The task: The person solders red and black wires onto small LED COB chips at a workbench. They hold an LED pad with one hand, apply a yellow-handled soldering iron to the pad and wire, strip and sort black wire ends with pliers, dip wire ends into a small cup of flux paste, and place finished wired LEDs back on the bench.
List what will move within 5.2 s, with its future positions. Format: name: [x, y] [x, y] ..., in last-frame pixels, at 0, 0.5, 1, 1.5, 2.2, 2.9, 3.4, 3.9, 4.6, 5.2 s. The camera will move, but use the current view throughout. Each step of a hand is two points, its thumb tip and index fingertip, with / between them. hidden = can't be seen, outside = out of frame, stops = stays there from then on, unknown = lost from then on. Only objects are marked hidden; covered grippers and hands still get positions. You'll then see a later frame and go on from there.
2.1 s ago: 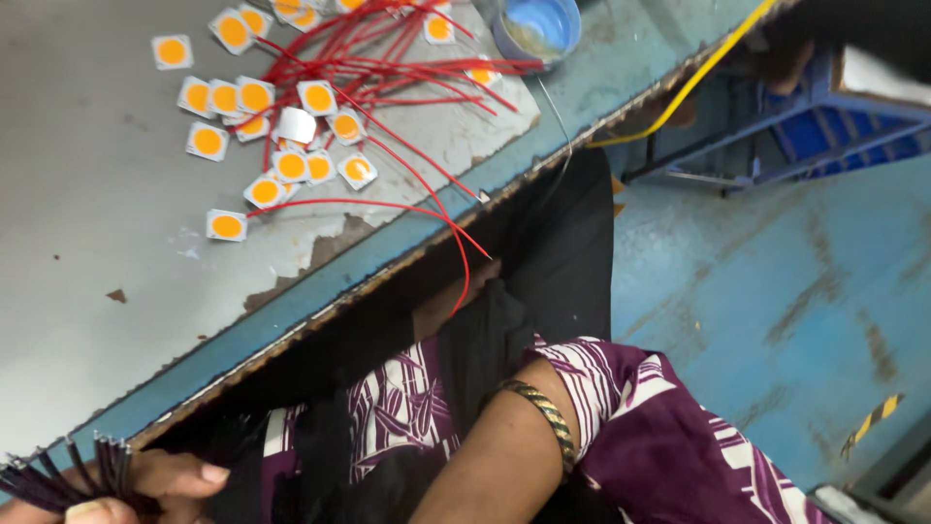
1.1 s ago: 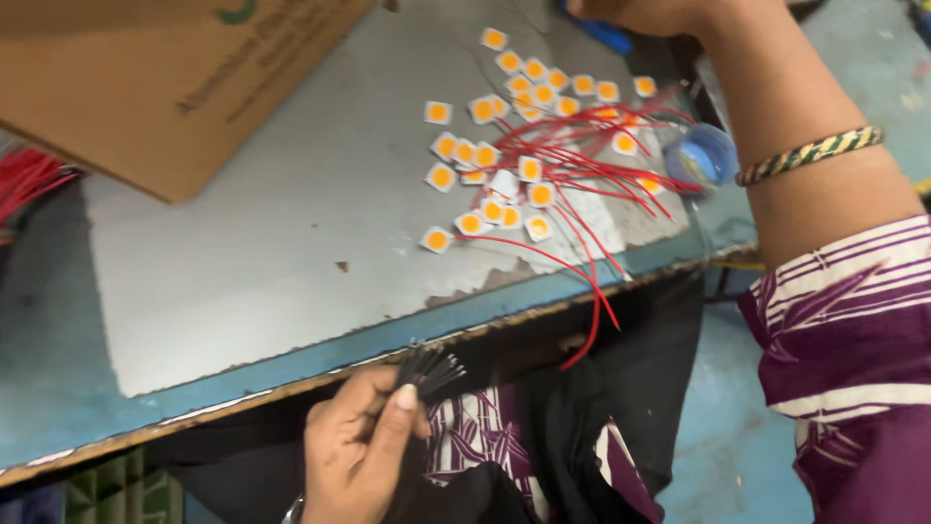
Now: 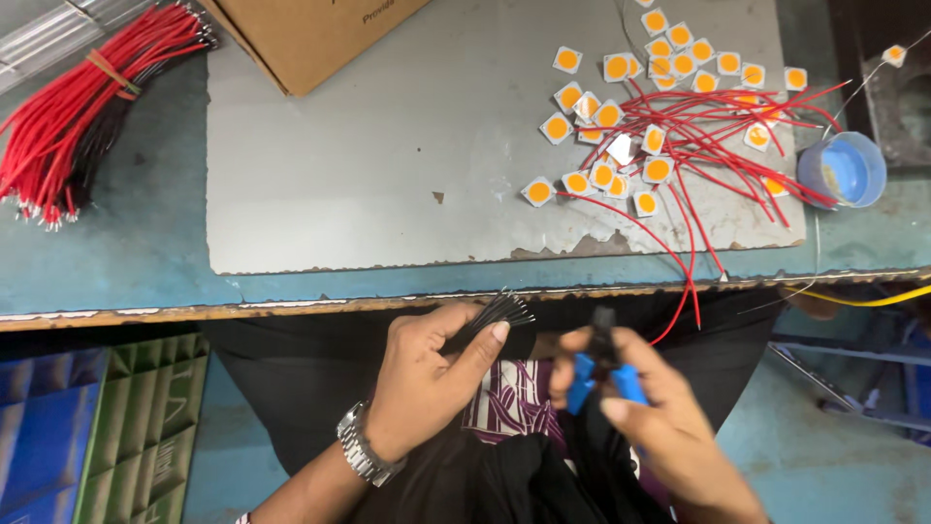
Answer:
bundle of short black wires: [495, 316] [462, 316] [467, 325] [467, 327] [463, 330] [459, 342] [462, 344] [460, 345] [457, 337] [465, 341]
blue-handled cutting pliers: [604, 367] [538, 365] [541, 374] [541, 376] [534, 380] [531, 384] [531, 384] [526, 383] [543, 361] [531, 372]
left hand: [499, 328]/[501, 322] [476, 330]/[478, 331] [479, 343]/[485, 341] [481, 343]/[489, 342] [476, 349]/[480, 350] [471, 357]/[482, 339] [474, 361]/[487, 344] [472, 360]/[483, 347] [467, 352]/[474, 336] [474, 353]/[479, 343]
right hand: [611, 400]/[577, 338] [533, 397]/[508, 349] [519, 415]/[506, 364] [519, 415]/[506, 372] [515, 405]/[505, 382] [521, 419]/[497, 371] [509, 417]/[500, 374] [504, 415]/[498, 378] [560, 365]/[511, 343] [533, 383]/[499, 362]

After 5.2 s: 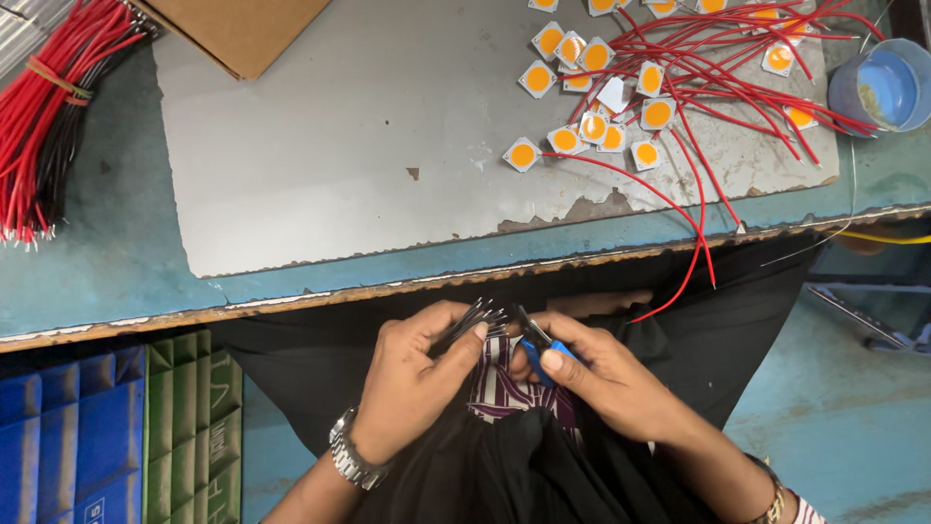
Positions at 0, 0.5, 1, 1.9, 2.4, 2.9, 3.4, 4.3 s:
right hand: [545, 358]/[511, 337] [531, 366]/[512, 349] [528, 367]/[511, 345] [528, 368]/[515, 354] [537, 369]/[511, 352] stops

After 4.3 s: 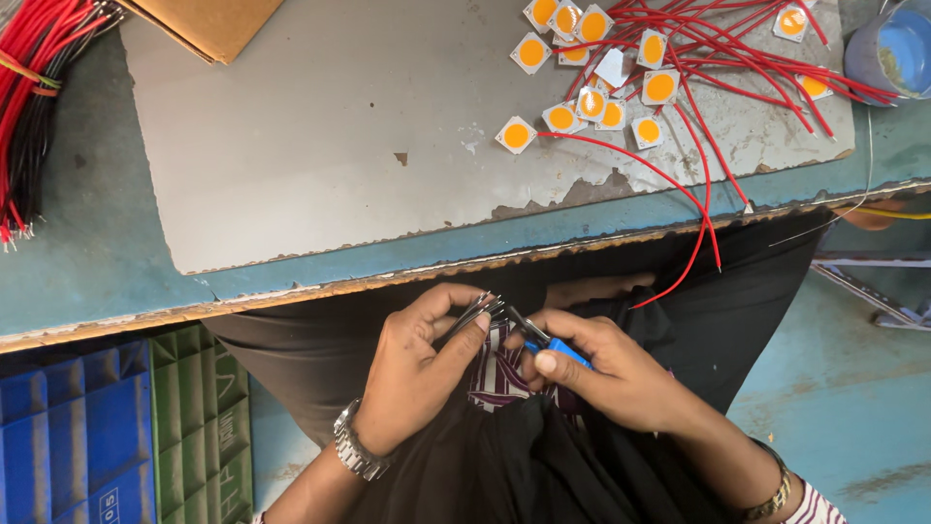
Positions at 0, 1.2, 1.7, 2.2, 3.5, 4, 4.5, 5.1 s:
bundle of short black wires: [473, 316] [476, 314] [487, 302] [486, 299] [500, 303] [494, 291] [484, 290] [480, 289]
blue-handled cutting pliers: [547, 344] [544, 340] [554, 335] [554, 330] [562, 332] [568, 339] [559, 344] [549, 341]
left hand: [483, 322]/[488, 303] [486, 325]/[490, 305] [484, 314]/[487, 297] [480, 308]/[485, 314] [493, 318]/[491, 291] [499, 318]/[504, 313] [500, 318]/[504, 306] [496, 317]/[502, 303]
right hand: [538, 358]/[515, 346] [529, 354]/[512, 346] [541, 349]/[517, 338] [545, 345]/[520, 338] [551, 344]/[527, 336] [555, 348]/[531, 343] [546, 358]/[521, 346] [537, 355]/[519, 338]

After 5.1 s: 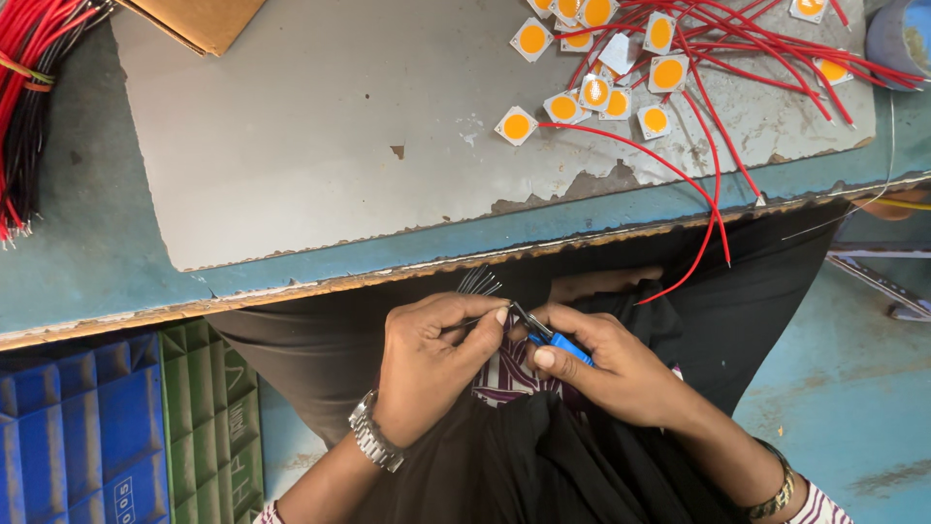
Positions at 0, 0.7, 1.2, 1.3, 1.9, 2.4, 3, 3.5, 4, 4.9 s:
bundle of short black wires: [479, 288] [477, 287] [461, 309] [459, 308] [547, 282] [574, 295] [538, 288] [552, 297] [554, 291] [542, 298]
blue-handled cutting pliers: [550, 341] [554, 346] outside outside outside hidden hidden hidden hidden hidden
left hand: [496, 316]/[501, 302] [495, 318]/[500, 306] [450, 323]/[452, 324] [448, 324]/[445, 339] [539, 293]/[552, 304] [556, 325]/[561, 338] [525, 314]/[546, 315] [543, 318]/[557, 338] [546, 317]/[562, 324] [538, 323]/[554, 319]
right hand: [537, 355]/[520, 336] [550, 368]/[530, 361] outside unknown

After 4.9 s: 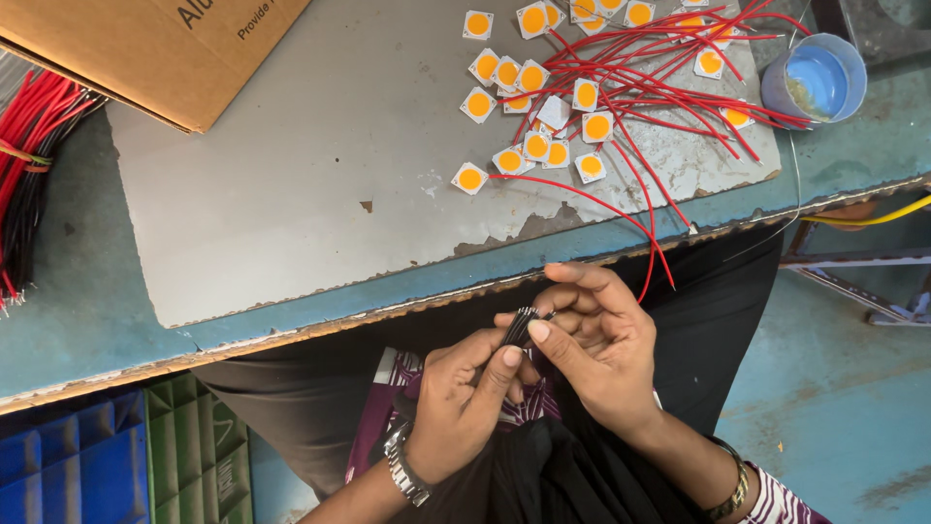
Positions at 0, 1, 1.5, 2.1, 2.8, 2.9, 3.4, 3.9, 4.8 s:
bundle of short black wires: [519, 327] [547, 340] [586, 385] [606, 386] [579, 370] [565, 355] [530, 333] [517, 326] [521, 335]
left hand: [517, 351]/[533, 347] [539, 363]/[546, 355] [590, 408]/[586, 390] [583, 406]/[577, 405] [562, 394]/[567, 381] [545, 383]/[553, 369] [518, 358]/[532, 352] [510, 350]/[519, 349] [508, 362]/[512, 352]
right hand: [540, 329]/[550, 271] [556, 347]/[552, 301] [601, 384]/[606, 356] [600, 394]/[600, 359] [573, 371]/[547, 357] [559, 362]/[534, 347] [531, 337]/[499, 325] [523, 328]/[490, 321] [514, 341]/[491, 336]

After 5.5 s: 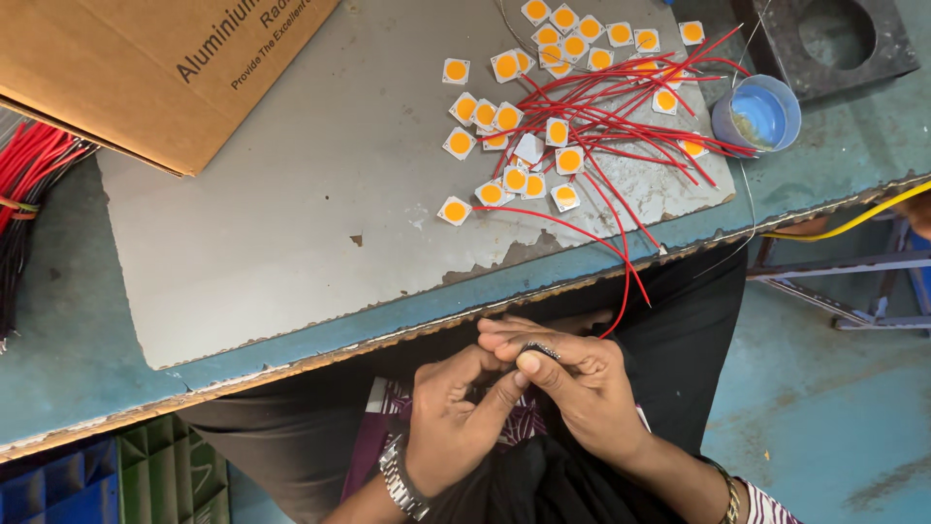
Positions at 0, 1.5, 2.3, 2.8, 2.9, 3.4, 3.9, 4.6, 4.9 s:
bundle of short black wires: [534, 351] [510, 369] [399, 381] [464, 95] [457, 84] [416, 74] [418, 72] [420, 70] [423, 66]
small blue cup of flux paste: [756, 115] [756, 115] [756, 115] [779, 104] [769, 104] outside [505, 5] [447, 0] [444, 2]
left hand: [524, 371]/[521, 363] [521, 380]/[524, 399] [390, 377]/[394, 383] [438, 121]/[428, 154] [436, 108]/[424, 144] [398, 90]/[391, 137] [399, 68]/[399, 120] [407, 74]/[402, 126] [411, 70]/[403, 124]
right hand: [526, 357]/[500, 350] [527, 357]/[512, 344] [754, 181]/[838, 39] [746, 160]/[853, 23] [752, 153]/[868, 24] [668, 21]/outside [495, 41]/outside [473, 56]/outside [472, 57]/outside

